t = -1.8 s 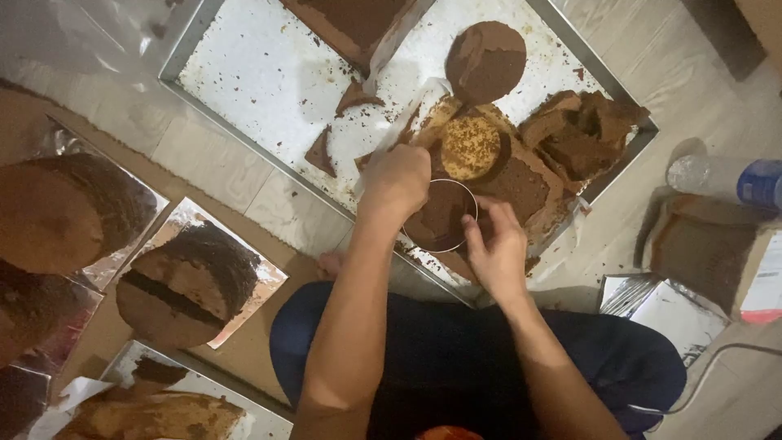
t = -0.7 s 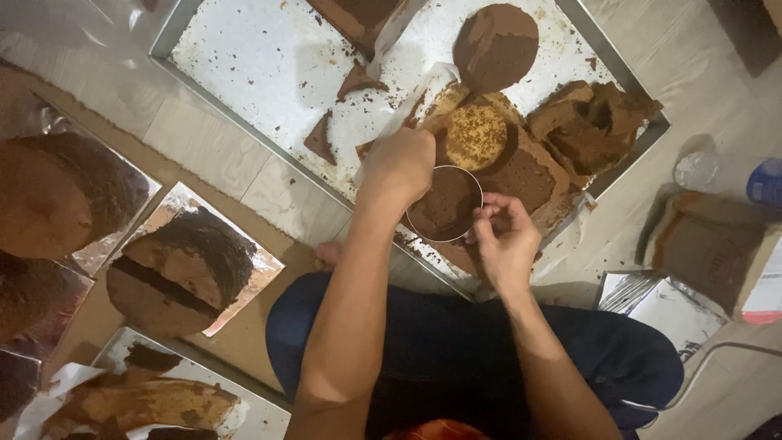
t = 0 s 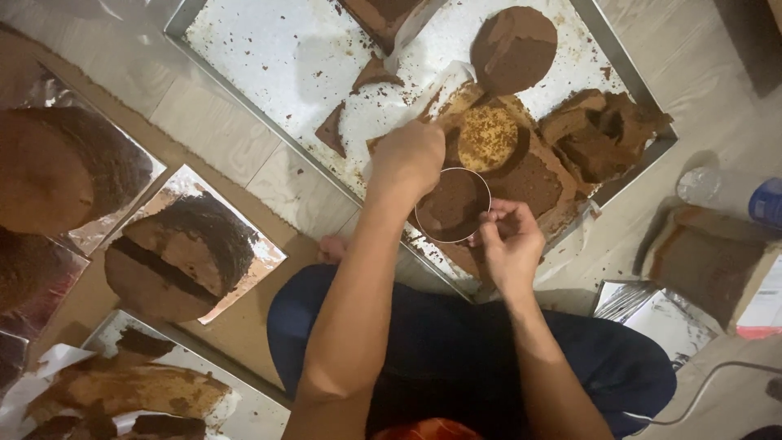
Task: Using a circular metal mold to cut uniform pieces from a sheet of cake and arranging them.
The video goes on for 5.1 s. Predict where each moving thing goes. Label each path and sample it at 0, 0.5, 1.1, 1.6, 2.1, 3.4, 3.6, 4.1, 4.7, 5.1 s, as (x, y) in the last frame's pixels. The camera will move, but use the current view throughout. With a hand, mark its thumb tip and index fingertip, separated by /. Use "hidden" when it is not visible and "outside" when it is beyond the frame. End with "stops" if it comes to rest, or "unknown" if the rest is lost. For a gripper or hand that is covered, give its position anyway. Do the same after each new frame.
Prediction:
circular metal ring mold: (453, 205) (449, 206) (448, 201) (448, 197) (448, 196) (441, 189) (447, 175) (444, 169) (441, 178) (460, 221)
round chocolate cake piece: (453, 207) (453, 207) (453, 207) (453, 207) (453, 207) (453, 207) (453, 207) (453, 207) (445, 202) (465, 247)
left hand: (423, 157)/(428, 158) (418, 156)/(427, 164) (414, 157)/(426, 172) (419, 158)/(423, 167) (422, 156)/(423, 160) (426, 146)/(426, 155) (424, 150)/(424, 153) (424, 142)/(421, 141) (413, 172)/(407, 161) (432, 200)/(425, 198)
right hand: (484, 216)/(490, 204) (483, 211)/(482, 222) (476, 218)/(487, 208) (474, 215)/(485, 206) (470, 214)/(481, 207) (473, 195)/(474, 202) (472, 192)/(475, 192) (473, 191)/(471, 190) (482, 194)/(495, 170) (469, 221)/(487, 192)

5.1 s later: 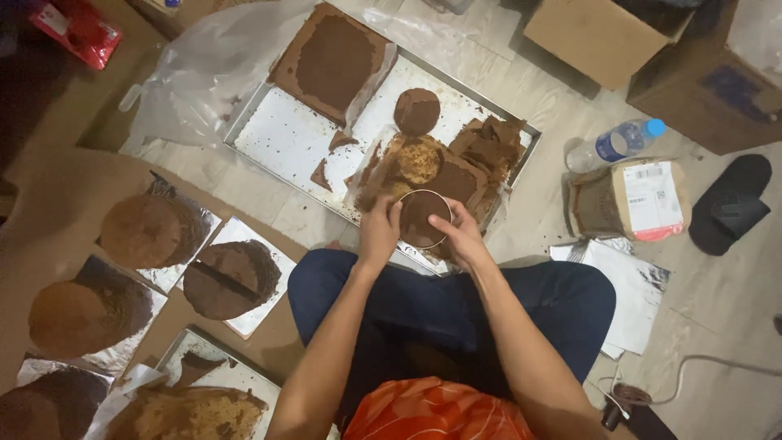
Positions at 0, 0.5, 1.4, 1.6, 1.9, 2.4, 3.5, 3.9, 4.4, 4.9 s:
circular metal ring mold: (424, 219) (432, 226) (446, 225) (449, 228) (450, 226) (456, 223) (340, 141) (342, 143) (345, 141) (398, 187)
round chocolate cake piece: (424, 219) (432, 226) (447, 225) (452, 227) (451, 226) (457, 226) (418, 105) (418, 105) (427, 130) (427, 130)
left hand: (396, 202)/(393, 206) (409, 213)/(404, 221) (424, 201)/(420, 210) (430, 205)/(424, 211) (430, 200)/(425, 206) (436, 199)/(429, 202) (310, 150)/(314, 147) (309, 152)/(314, 148) (314, 148)/(320, 147) (371, 174)/(371, 185)
right hand: (431, 217)/(439, 200) (424, 224)/(439, 212) (476, 201)/(446, 206) (478, 204)/(449, 209) (488, 197)/(451, 202) (488, 201)/(456, 204) (423, 100)/(418, 100) (424, 98)/(422, 98) (410, 125)/(439, 82) (456, 184)/(445, 185)

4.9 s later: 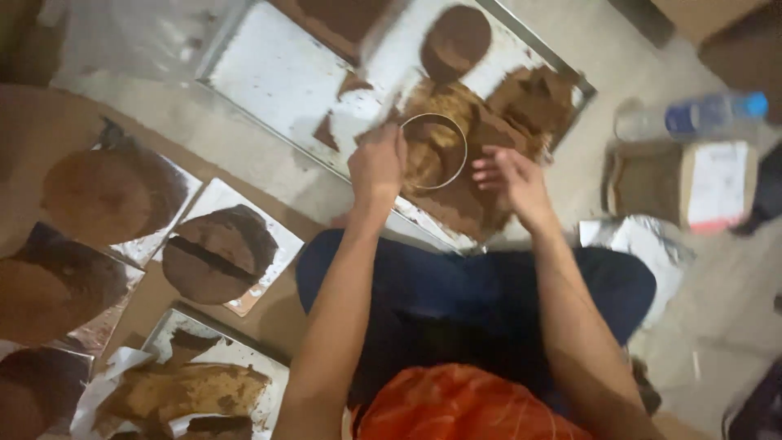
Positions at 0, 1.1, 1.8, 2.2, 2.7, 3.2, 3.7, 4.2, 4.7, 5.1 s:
circular metal ring mold: (431, 150) (486, 211) (489, 207) (490, 209) (489, 212) (491, 211) (488, 209) (483, 206) stops
left hand: (400, 129)/(397, 141) (469, 187)/(463, 190) (463, 191)/(461, 193) (466, 192)/(463, 194) (466, 195)/(464, 196) (467, 196)/(460, 195) (467, 194)/(459, 196) (455, 198)/(455, 186) (455, 197)/(451, 187) (462, 195)/(445, 194)
right hand: (502, 153)/(485, 149) (508, 224)/(507, 219) (512, 224)/(511, 219) (512, 227)/(512, 223) (511, 229)/(510, 226) (517, 224)/(516, 226) (515, 219)/(515, 228) (513, 217)/(511, 223) (505, 212)/(505, 219) (497, 221)/(505, 232)

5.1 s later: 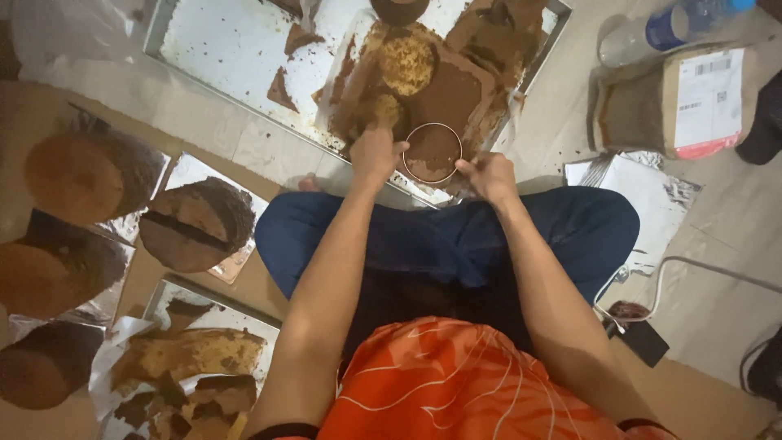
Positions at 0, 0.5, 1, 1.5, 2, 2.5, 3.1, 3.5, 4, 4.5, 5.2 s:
round chocolate cake piece: (433, 153) (433, 153) (433, 153) (436, 158) (449, 157) (448, 169) (443, 160) (445, 163) (446, 160) (435, 160) (425, 159)
square silver foil cake board: (651, 203) (651, 203) (651, 203) (651, 203) (651, 203) (651, 203) (651, 203) (622, 204) outside (726, 133) (723, 105)
left hand: (410, 142)/(394, 144) (407, 142)/(395, 139) (407, 150)/(406, 140) (430, 143)/(413, 125) (414, 123)/(414, 117) (422, 139)/(415, 133) (405, 133)/(397, 129) (407, 137)/(396, 133) (407, 135)/(402, 128) (406, 132)/(397, 130) (412, 131)/(404, 127)
right hand: (458, 164)/(471, 175) (451, 168)/(462, 170) (451, 163)/(461, 159) (457, 166)/(455, 162) (437, 153)/(457, 131) (432, 160)/(449, 144) (644, 174)/(670, 164) (637, 241)/(654, 256) (741, 247)/(753, 244) (680, 186)/(705, 187) (418, 153)/(441, 139)

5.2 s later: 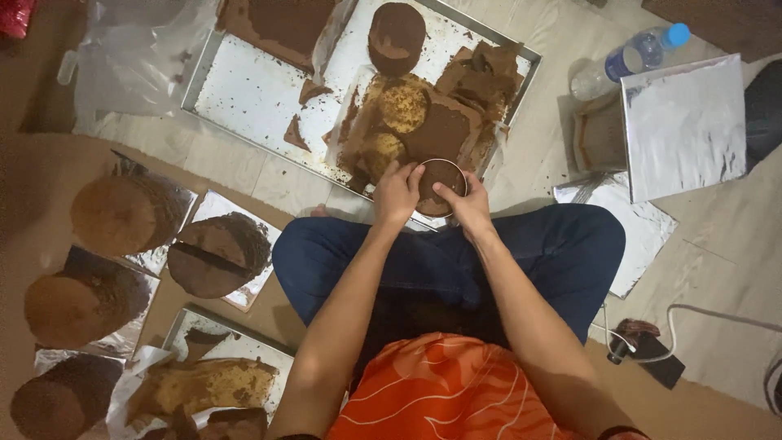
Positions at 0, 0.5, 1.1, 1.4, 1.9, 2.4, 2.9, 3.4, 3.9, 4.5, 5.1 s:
circular metal ring mold: (437, 188) (439, 186) (412, 173) (417, 171) (416, 171) (449, 152) (458, 140) (463, 133) stops
round chocolate cake piece: (437, 188) (441, 185) (726, 122) (728, 122) (717, 114) stops
left hand: (424, 168)/(416, 167) (422, 162)/(421, 163) (387, 156)/(393, 160) (390, 157)/(391, 159) (390, 157)/(391, 164) (430, 134)/(424, 134) (431, 133)/(429, 134) (433, 129)/(434, 130) (433, 128)/(435, 129) (426, 137)/(434, 127) (427, 128)/(431, 119)
right hand: (431, 188)/(450, 175) (487, 159)/(446, 165) (772, 118)/(731, 108) (767, 125)/(731, 115) (777, 115)/(746, 120) (480, 158)/(482, 150) (489, 141)/(486, 138) (496, 133)/(492, 133) (509, 131)/(499, 130) (492, 137)/(493, 130) (493, 131)/(493, 126)

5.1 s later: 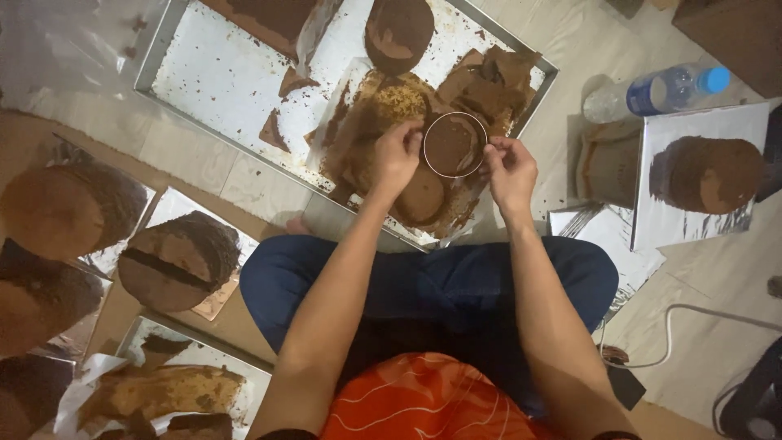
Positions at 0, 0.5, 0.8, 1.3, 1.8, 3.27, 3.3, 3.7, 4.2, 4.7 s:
circular metal ring mold: (456, 144) (456, 142) (457, 142) (450, 136) (445, 150) (455, 195) (459, 196) (382, 178) (366, 179) (366, 182)
round chocolate cake piece: (455, 145) (455, 145) (455, 145) (455, 145) (455, 145) (456, 195) (458, 195) (612, 198) (750, 192) (737, 189)
left hand: (420, 137)/(426, 127) (427, 134)/(427, 137) (428, 133)/(430, 126) (419, 131)/(425, 116) (421, 131)/(429, 107) (428, 189)/(426, 186) (430, 189)/(427, 187) (345, 184)/(348, 183) (331, 187)/(331, 185) (332, 186)/(331, 187)
right hand: (490, 149)/(491, 143) (491, 145)/(493, 145) (489, 142)/(491, 145) (479, 144)/(479, 151) (470, 162)/(469, 170) (501, 173)/(459, 168) (501, 172)/(462, 169) (675, 202)/(645, 180) outside outside/(777, 164)

